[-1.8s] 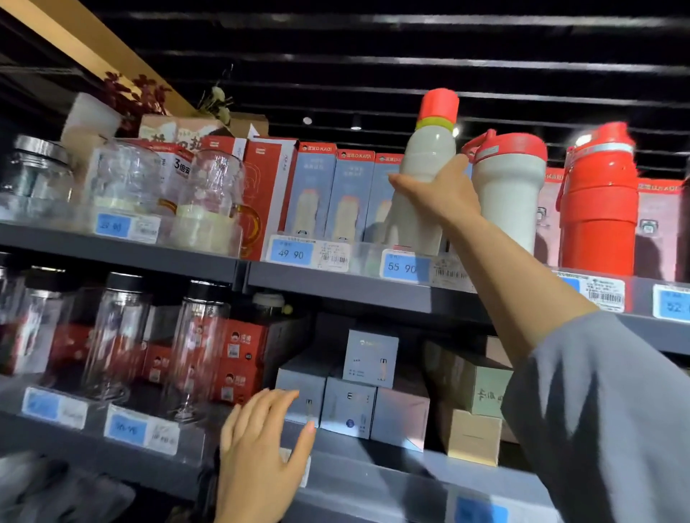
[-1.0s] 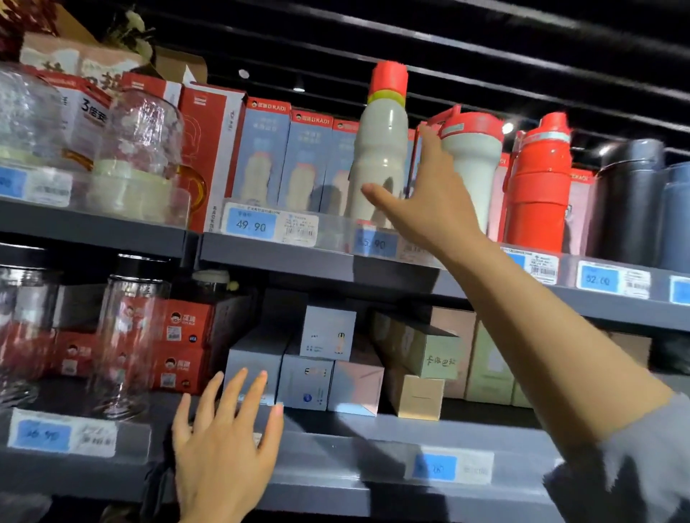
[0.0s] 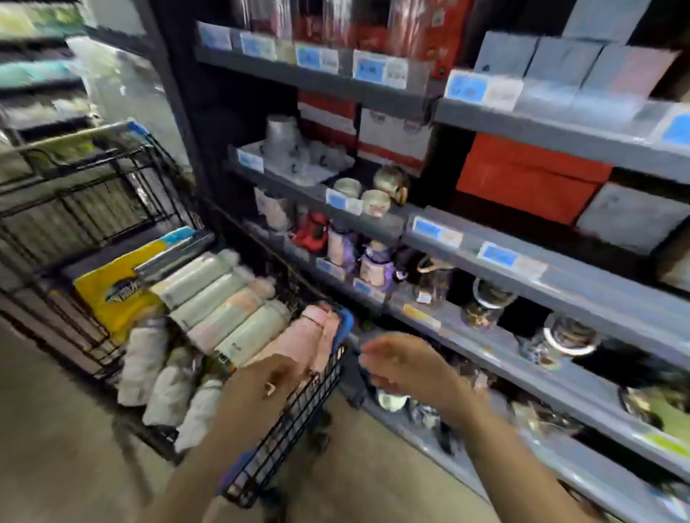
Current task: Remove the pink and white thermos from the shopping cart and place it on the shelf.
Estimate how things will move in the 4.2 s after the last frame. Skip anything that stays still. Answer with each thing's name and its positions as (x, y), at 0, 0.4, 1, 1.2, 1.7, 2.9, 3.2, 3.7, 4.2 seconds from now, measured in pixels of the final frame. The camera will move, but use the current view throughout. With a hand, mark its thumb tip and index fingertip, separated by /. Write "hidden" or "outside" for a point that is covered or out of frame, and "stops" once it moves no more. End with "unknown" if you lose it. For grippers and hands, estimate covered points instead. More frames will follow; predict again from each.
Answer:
large pink bottle with strap: (293, 345) (293, 345) (289, 353) (294, 354) (296, 347) (262, 351) (254, 335) (295, 315) (641, 262)
cream thermos with tan flip lid: (199, 279) (199, 279) (199, 279) (199, 279) (199, 279) (207, 270) (196, 256) (211, 267) (389, 236)
left hand: (296, 376)/(301, 373) (191, 450)/(198, 445) (111, 355)/(114, 353) (110, 353)/(116, 351) (107, 347)/(116, 346) (207, 282)/(191, 274) (194, 275)/(183, 259) (220, 292)/(209, 267) (409, 275)/(373, 227)
right hand: (358, 362)/(363, 359) (298, 376)/(319, 366) (260, 338)/(318, 347) (263, 336)/(323, 348) (269, 347)/(318, 343) (236, 350)/(291, 337) (223, 335)/(285, 320) (271, 329)/(316, 298) (542, 296)/outside

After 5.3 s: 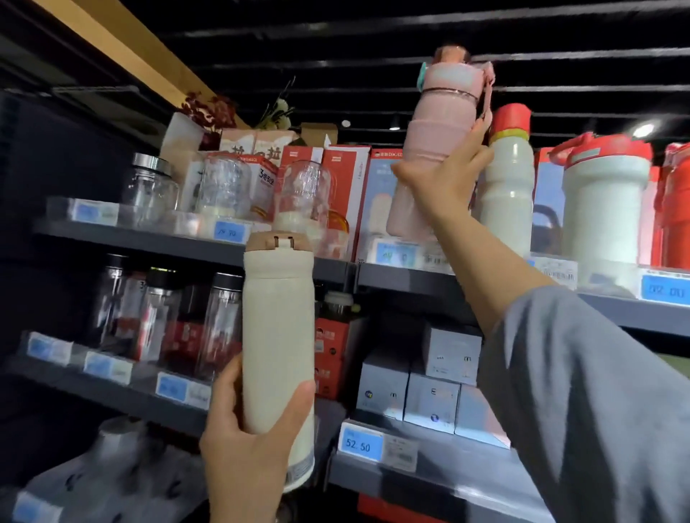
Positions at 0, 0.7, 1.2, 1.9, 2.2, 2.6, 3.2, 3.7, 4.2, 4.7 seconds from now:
large pink bottle with strap: (437, 146) (425, 180) (425, 186) (404, 284) stops
cream thermos with tan flip lid: (278, 361) (285, 398) (265, 426) outside outside (429, 413) (456, 369) (419, 368) (406, 364) (410, 377)
left hand: (315, 388)/(254, 358) (320, 420)/(260, 386) (303, 444)/(245, 411) outside outside (324, 447)/(311, 401) (334, 435)/(314, 404) (334, 435)/(313, 405) (334, 434)/(314, 403) (328, 470)/(315, 412)
right hand: (395, 161)/(489, 121) (405, 203)/(462, 156) (389, 212)/(453, 161) outside outside (409, 388)/(414, 383) (422, 351)/(458, 365) (382, 376)/(430, 353) (373, 378)/(424, 358) (360, 464)/(408, 401)

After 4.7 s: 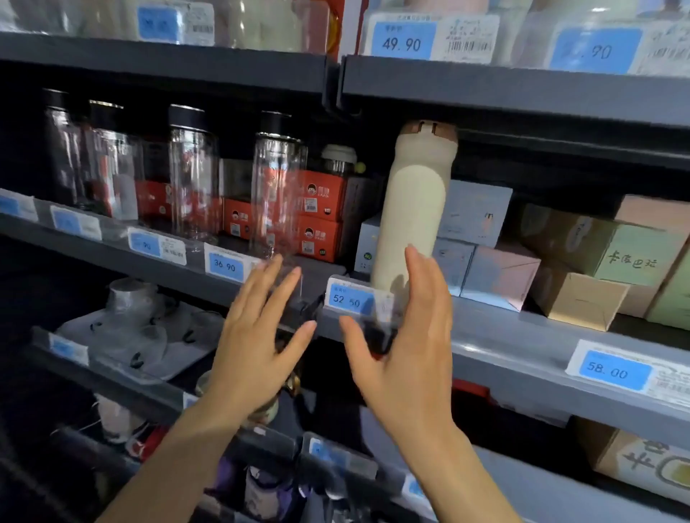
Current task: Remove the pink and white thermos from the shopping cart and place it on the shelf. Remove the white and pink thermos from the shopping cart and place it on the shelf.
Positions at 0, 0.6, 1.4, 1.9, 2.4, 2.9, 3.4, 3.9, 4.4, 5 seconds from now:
left hand: (312, 318)/(300, 263) outside outside outside outside outside outside outside outside outside
right hand: (344, 312)/(408, 245) outside outside outside outside outside outside outside outside outside

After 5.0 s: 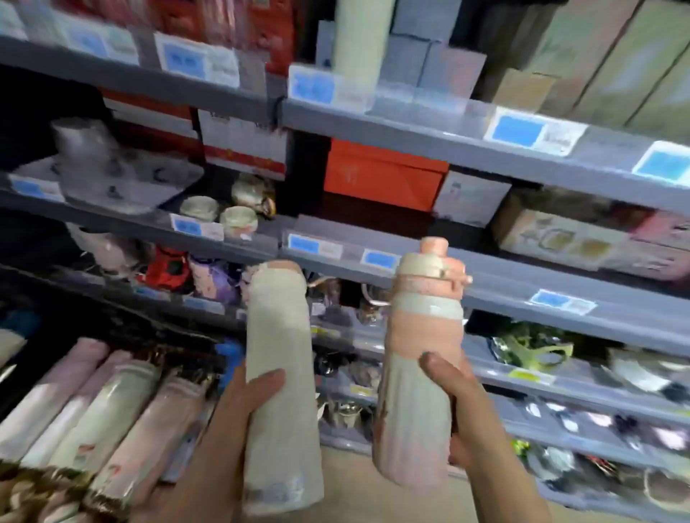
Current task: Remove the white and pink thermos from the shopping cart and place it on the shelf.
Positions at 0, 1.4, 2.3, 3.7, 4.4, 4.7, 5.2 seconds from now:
cream thermos with tan flip lid: (281, 386) (397, 136) (427, 128) (479, 30) (455, 46) (457, 47) (459, 60)
pink and white ribbed thermos: (420, 364) (647, 53) (614, 53) (618, 49) stops
left hand: (295, 388)/(293, 367) (432, 123)/(408, 73) (475, 119)/(441, 53) (325, 76)/(313, 52) (325, 80)/(313, 55) (324, 81)/(311, 50) (328, 87)/(316, 73)
right hand: (423, 381)/(402, 336) (629, 9)/(664, 63) (628, 37)/outside outside (431, 18)/(474, 20) (423, 29)/(474, 20) (429, 75)/(502, 25)

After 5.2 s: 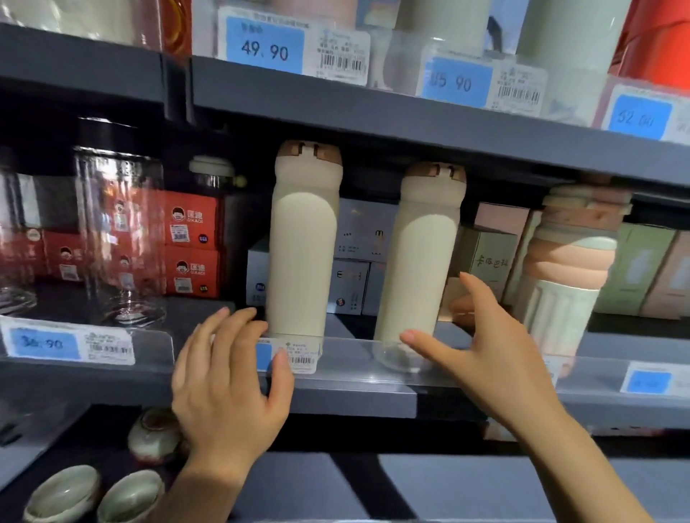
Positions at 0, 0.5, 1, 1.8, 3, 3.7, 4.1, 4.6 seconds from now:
left hand: (272, 345)/(255, 323) outside/(254, 465) unknown
right hand: (402, 339)/(456, 266) outside/(453, 521) unknown

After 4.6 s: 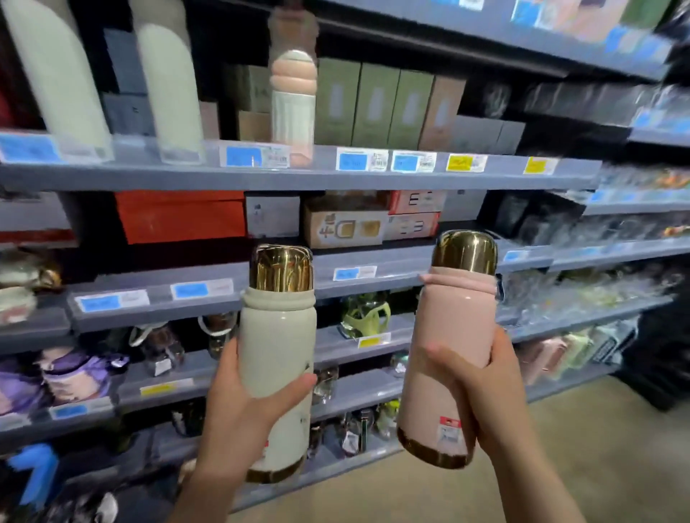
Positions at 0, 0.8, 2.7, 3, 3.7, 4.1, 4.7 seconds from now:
pink thermos with gold cap: (448, 350) (380, 147) (367, 99) stops
white thermos with gold cap: (276, 364) (269, 260) hidden (329, 208) (492, 193) (473, 160) (471, 107)
left hand: (323, 380)/(267, 329) (305, 261)/(262, 235) unknown
right hand: (425, 356)/(450, 321) (378, 134)/(374, 138) (352, 107)/(379, 93) (360, 108)/(388, 89) (469, 205)/(471, 189) (477, 144)/(466, 145) (461, 91)/(469, 101)

